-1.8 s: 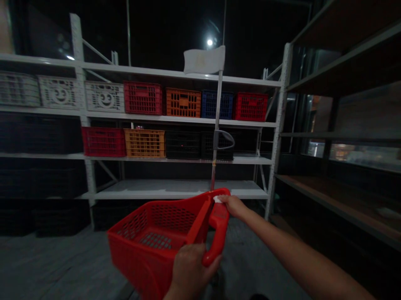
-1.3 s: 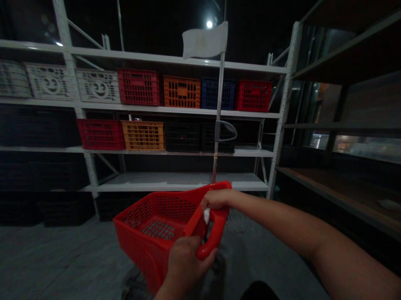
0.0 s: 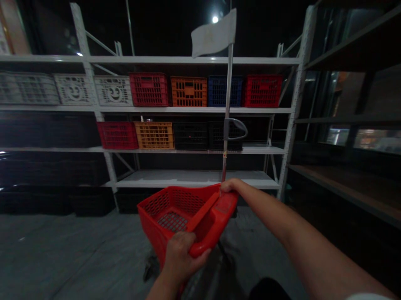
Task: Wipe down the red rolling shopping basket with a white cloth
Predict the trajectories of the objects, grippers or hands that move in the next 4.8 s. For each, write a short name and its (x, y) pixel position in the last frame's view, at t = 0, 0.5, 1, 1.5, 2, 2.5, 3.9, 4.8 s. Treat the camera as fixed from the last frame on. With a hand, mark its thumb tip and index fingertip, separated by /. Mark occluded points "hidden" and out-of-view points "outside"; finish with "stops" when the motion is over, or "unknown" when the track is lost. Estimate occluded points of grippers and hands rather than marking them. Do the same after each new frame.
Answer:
red rolling shopping basket: (185, 221) (186, 224) (191, 221) (196, 217) (191, 215) (190, 217) (189, 223) (182, 224)
white cloth: (217, 199) (210, 206) (232, 197) (222, 208) (235, 180) (238, 195) (224, 193) hidden
left hand: (207, 248)/(196, 245) (208, 245)/(197, 244) (199, 242)/(190, 239) (207, 227)/(201, 229) (205, 231)/(198, 238) (207, 226)/(199, 232) (191, 218)/(179, 224) (161, 216)/(154, 224)

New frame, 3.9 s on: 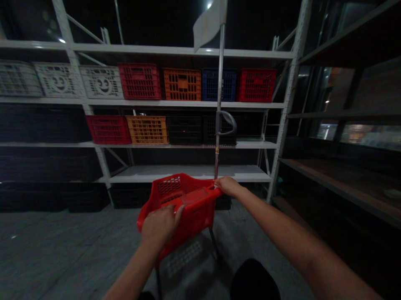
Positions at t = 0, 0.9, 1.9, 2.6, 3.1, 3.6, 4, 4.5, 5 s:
red rolling shopping basket: (182, 212) (175, 214) (178, 217) (172, 218) (169, 218) (180, 217) (192, 216) (200, 213) (202, 214)
white cloth: (216, 185) hidden (208, 205) (200, 162) (196, 177) (191, 193) (219, 172) (195, 214) (201, 219)
left hand: (183, 208)/(172, 214) (154, 207)/(148, 215) (144, 208)/(142, 210) (209, 212)/(199, 217) (199, 222)/(188, 221) (191, 221)/(184, 226) (185, 216)/(181, 224) (178, 211)/(178, 218) (183, 209)/(179, 212)

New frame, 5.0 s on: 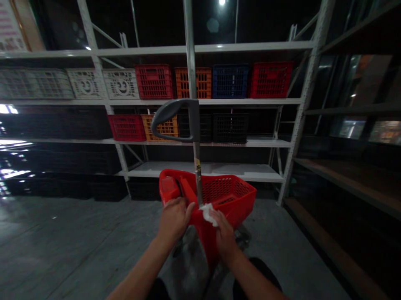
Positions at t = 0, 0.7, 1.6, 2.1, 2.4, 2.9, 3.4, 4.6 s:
red rolling shopping basket: (210, 208) (211, 210) (208, 219) (210, 221) (211, 222) (214, 220) (213, 220) (210, 212)
white cloth: (209, 213) (199, 207) (187, 203) (180, 202) (181, 207) (182, 218) (252, 215) (192, 209)
left hand: (192, 202)/(188, 205) (184, 205)/(177, 214) (162, 214)/(158, 223) (160, 215)/(157, 226) (161, 212)/(157, 224) (162, 208)/(159, 218) (164, 204)/(160, 213) (164, 195)/(160, 201)
right hand: (215, 221)/(208, 210) (206, 220)/(196, 208) unknown

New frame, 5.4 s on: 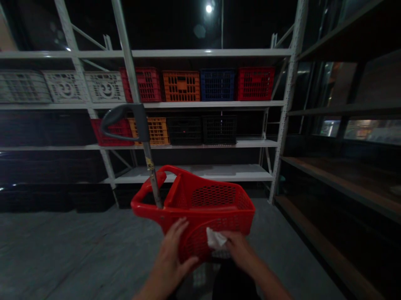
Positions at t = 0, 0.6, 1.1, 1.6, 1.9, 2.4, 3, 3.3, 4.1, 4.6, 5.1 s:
white cloth: (216, 239) hidden hidden outside (188, 289) outside (219, 234) (192, 214) (198, 213) (192, 211) (195, 210)
right hand: (226, 243)/(214, 238) (218, 197)/(221, 196) (202, 192)/(204, 193) (199, 196)/(202, 198) (206, 241)/(190, 254) (210, 281)/(209, 291) (223, 229)/(219, 218) (200, 218)/(190, 208) (202, 222)/(193, 209) (199, 219)/(190, 207) (197, 216)/(192, 205)

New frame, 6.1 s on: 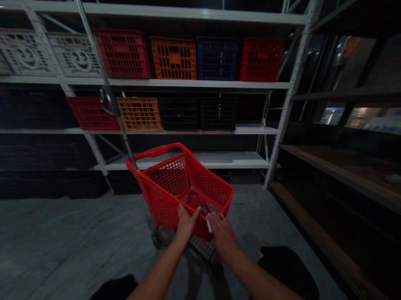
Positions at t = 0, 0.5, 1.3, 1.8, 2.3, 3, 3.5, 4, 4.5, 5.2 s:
red rolling shopping basket: (184, 196) (180, 194) (183, 194) (183, 202) (184, 202) (184, 203) (184, 202) (180, 207) (178, 213) (184, 210)
white cloth: (209, 223) (216, 206) (199, 224) (221, 218) (212, 224) (209, 220) (197, 239) (197, 223) (201, 209) (198, 218)
right hand: (214, 229)/(206, 216) (220, 214)/(212, 203) (200, 240)/(191, 226) (231, 224)/(220, 215) (218, 238)/(207, 226) (217, 223)/(208, 211) (205, 252)/(193, 237) (200, 237)/(191, 224) (201, 222)/(195, 210) (204, 229)/(194, 217)

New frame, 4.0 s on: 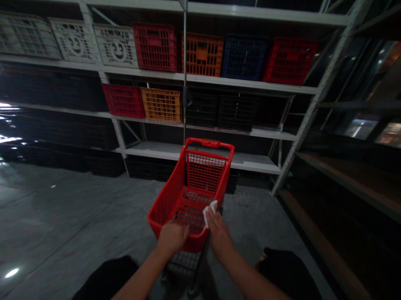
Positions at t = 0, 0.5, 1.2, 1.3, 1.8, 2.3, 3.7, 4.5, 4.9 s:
white cloth: (210, 212) (214, 201) (211, 208) (202, 214) (217, 187) (228, 178) (248, 170) (251, 175) (244, 185)
left hand: (189, 225)/(183, 233) (180, 236)/(175, 245) (176, 227)/(177, 233) (183, 220)/(185, 219) (188, 215)/(183, 216) (175, 218)/(172, 218) (213, 187)/(206, 193) (209, 188)/(202, 194) (209, 188)/(202, 194)
right hand: (212, 226)/(205, 213) (213, 212)/(209, 201) (215, 219)/(207, 206) (206, 226)/(198, 213) (213, 197)/(209, 189) (230, 185)/(223, 179) (250, 179)/(244, 168) (253, 186)/(245, 175) (240, 195)/(244, 183)

